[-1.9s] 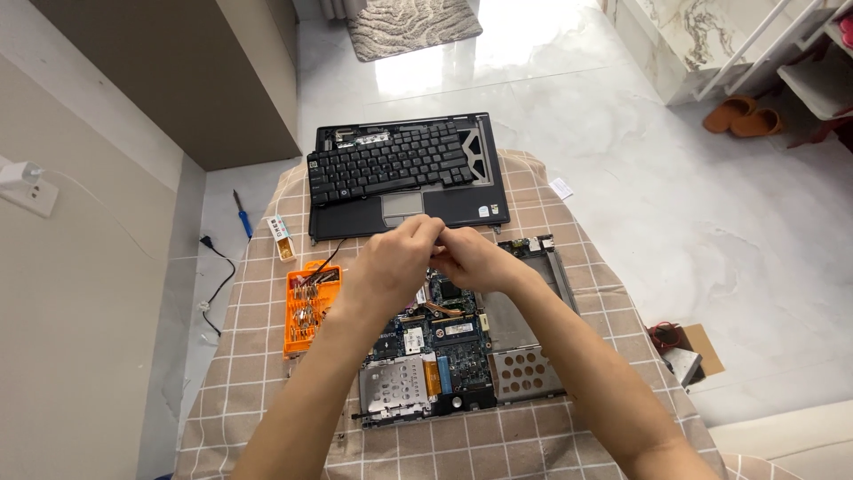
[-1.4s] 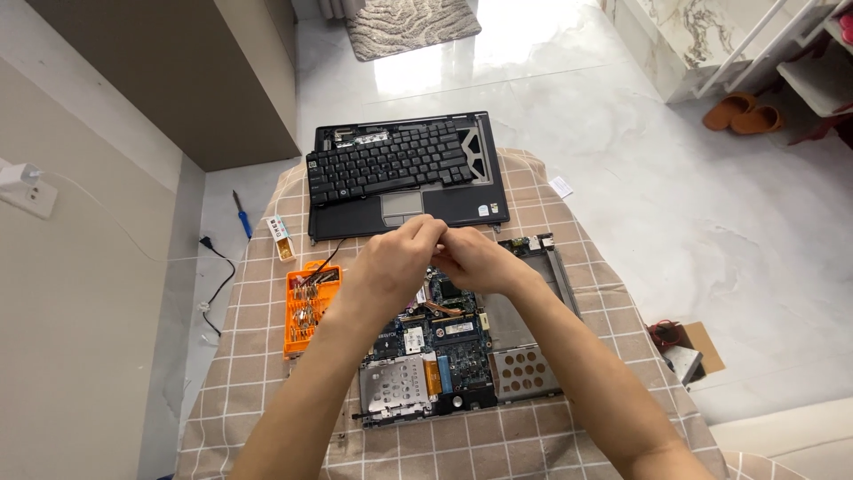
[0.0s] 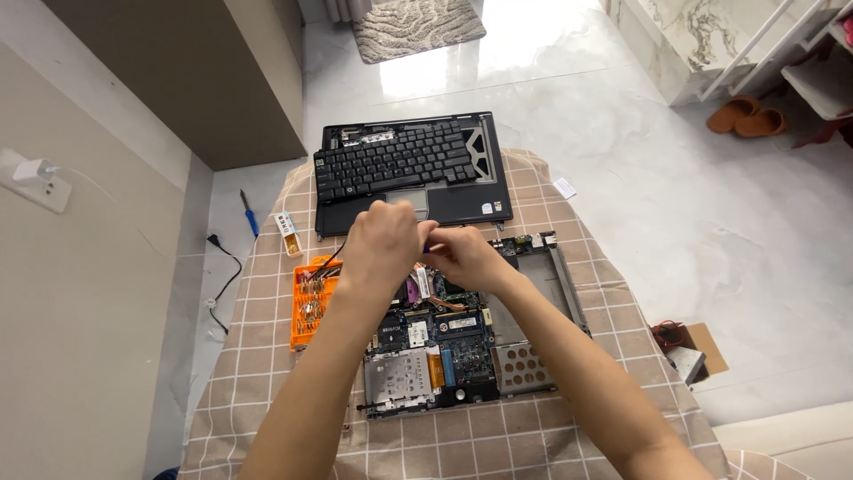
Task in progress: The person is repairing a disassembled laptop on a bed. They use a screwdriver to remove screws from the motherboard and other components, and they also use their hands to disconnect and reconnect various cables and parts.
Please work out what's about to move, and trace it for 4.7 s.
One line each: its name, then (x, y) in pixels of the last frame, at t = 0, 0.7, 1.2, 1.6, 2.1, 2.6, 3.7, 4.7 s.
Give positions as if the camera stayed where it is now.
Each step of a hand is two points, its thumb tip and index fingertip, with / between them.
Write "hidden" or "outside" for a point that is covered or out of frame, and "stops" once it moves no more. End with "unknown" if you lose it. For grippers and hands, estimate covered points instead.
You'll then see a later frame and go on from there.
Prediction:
left hand: (430, 229)/(403, 231) (426, 225)/(424, 226) (431, 225)/(429, 227) (437, 225)/(430, 233) (428, 240)/(434, 235) (417, 246)/(427, 249) (425, 241)/(423, 246) (448, 240)/(460, 225)
right hand: (417, 259)/(417, 255) (424, 248)/(432, 240) (425, 250)/(432, 231) (432, 245)/(437, 239) (435, 249)/(436, 243) (430, 255)/(433, 253) (433, 260)/(427, 258) (446, 259)/(446, 259)

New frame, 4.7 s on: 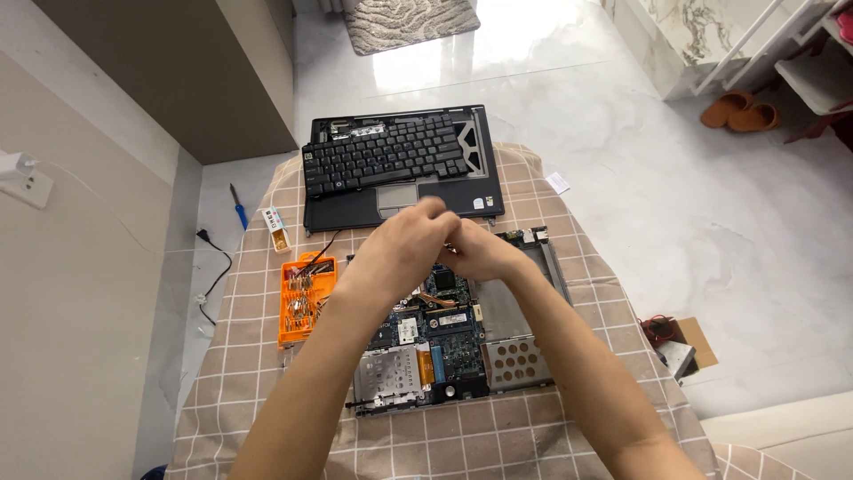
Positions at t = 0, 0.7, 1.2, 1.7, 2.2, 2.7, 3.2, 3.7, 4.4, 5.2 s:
blue-handled screwdriver: hidden hidden hidden (335, 273) (344, 372) (315, 398) (390, 370) (405, 370) (408, 377) (338, 318)
left hand: (435, 237)/(447, 222) (433, 245)/(433, 230) (439, 255)/(437, 238) (319, 283)/(315, 278) (304, 390)/(308, 371) (276, 418)/(285, 404) (372, 392)/(367, 370) (406, 378)/(398, 363) (408, 387)/(401, 368) (336, 327)/(329, 319)
right hand: (434, 256)/(433, 256) (423, 260)/(422, 255) (428, 263)/(426, 264) (397, 287)/(420, 279) (399, 288)/(408, 269) (391, 291)/(403, 266) (362, 278)/(338, 261) (366, 277)/(365, 261) (391, 289)/(410, 270) (422, 289)/(419, 274)

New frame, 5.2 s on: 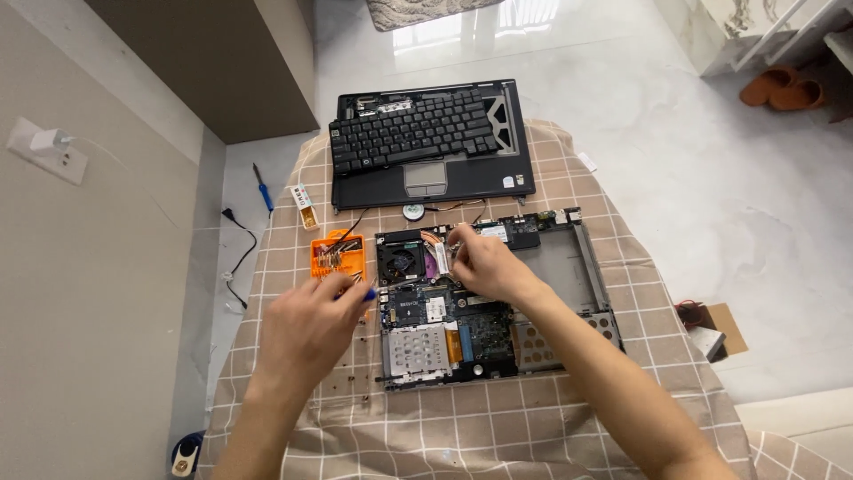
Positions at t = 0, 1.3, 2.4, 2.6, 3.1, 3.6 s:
blue-handled screwdriver: (373, 293) hidden hidden hidden hidden (459, 228)
left hand: (371, 302)/(364, 294) (400, 269)/(400, 277) (423, 242)/(417, 253) (433, 262)/(440, 243) (443, 236)/(427, 231) (451, 222)/(415, 236)
right hand: (454, 267)/(451, 252) (463, 295)/(456, 279) (423, 266)/(431, 267) (430, 264)/(435, 264) (434, 260)/(444, 263) (420, 261)/(436, 260)

